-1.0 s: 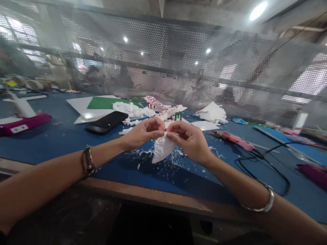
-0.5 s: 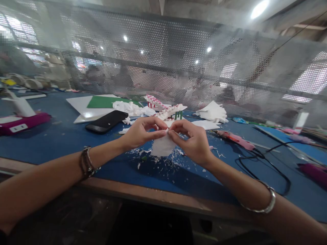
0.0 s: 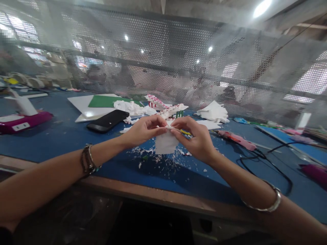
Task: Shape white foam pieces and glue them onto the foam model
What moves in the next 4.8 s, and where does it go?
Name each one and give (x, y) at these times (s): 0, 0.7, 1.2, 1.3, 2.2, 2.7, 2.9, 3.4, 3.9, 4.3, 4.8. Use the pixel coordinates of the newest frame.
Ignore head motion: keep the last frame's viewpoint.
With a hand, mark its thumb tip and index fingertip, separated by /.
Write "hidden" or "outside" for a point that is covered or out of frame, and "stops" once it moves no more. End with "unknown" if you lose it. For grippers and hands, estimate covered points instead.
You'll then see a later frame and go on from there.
left hand: (169, 131)/(165, 129) (167, 132)/(164, 131) (169, 133)/(166, 132) (169, 132)/(167, 132) (168, 133)/(165, 131) (168, 134)/(168, 133) (168, 131)/(168, 129) stops

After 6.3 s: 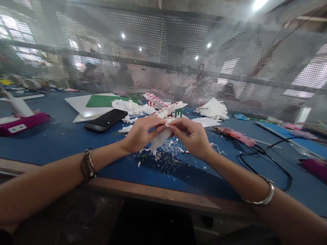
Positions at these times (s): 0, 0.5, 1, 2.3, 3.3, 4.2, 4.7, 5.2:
thin white foam piece: (160, 139) (158, 140) (160, 140) (168, 128) (170, 134) (170, 138) (166, 137) (166, 138)
left hand: (165, 128)/(169, 128) (165, 125)/(168, 127) (166, 127)/(169, 125) (162, 118)/(165, 118) (165, 133)/(163, 131) (166, 132)/(165, 131) (167, 126)/(167, 123) (167, 129)/(169, 128)

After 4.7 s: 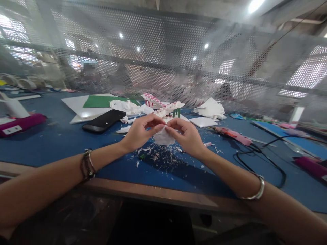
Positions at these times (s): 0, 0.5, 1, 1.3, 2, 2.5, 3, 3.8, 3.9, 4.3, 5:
thin white foam piece: (164, 137) (164, 138) (163, 136) (163, 139) (164, 140) (167, 141) (168, 139) (168, 141) stops
left hand: (165, 126)/(165, 124) (165, 129)/(167, 128) (163, 126)/(164, 130) (163, 125)/(163, 127) (164, 129)/(167, 132) (166, 132)/(166, 134) (165, 130)/(166, 132) (164, 128)/(162, 132) (164, 128)/(162, 132) (165, 131)/(165, 132) (167, 133)/(165, 134)

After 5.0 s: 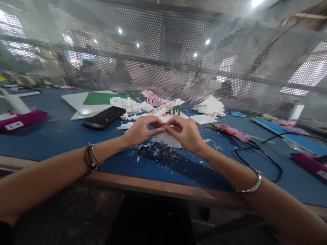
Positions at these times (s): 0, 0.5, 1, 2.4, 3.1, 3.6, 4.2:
right hand: (165, 127)/(167, 129) (168, 122)/(169, 124) (169, 123)/(168, 120) (166, 129)/(165, 128) (166, 126)/(166, 126) (166, 126)/(166, 127) (168, 124)/(169, 124)

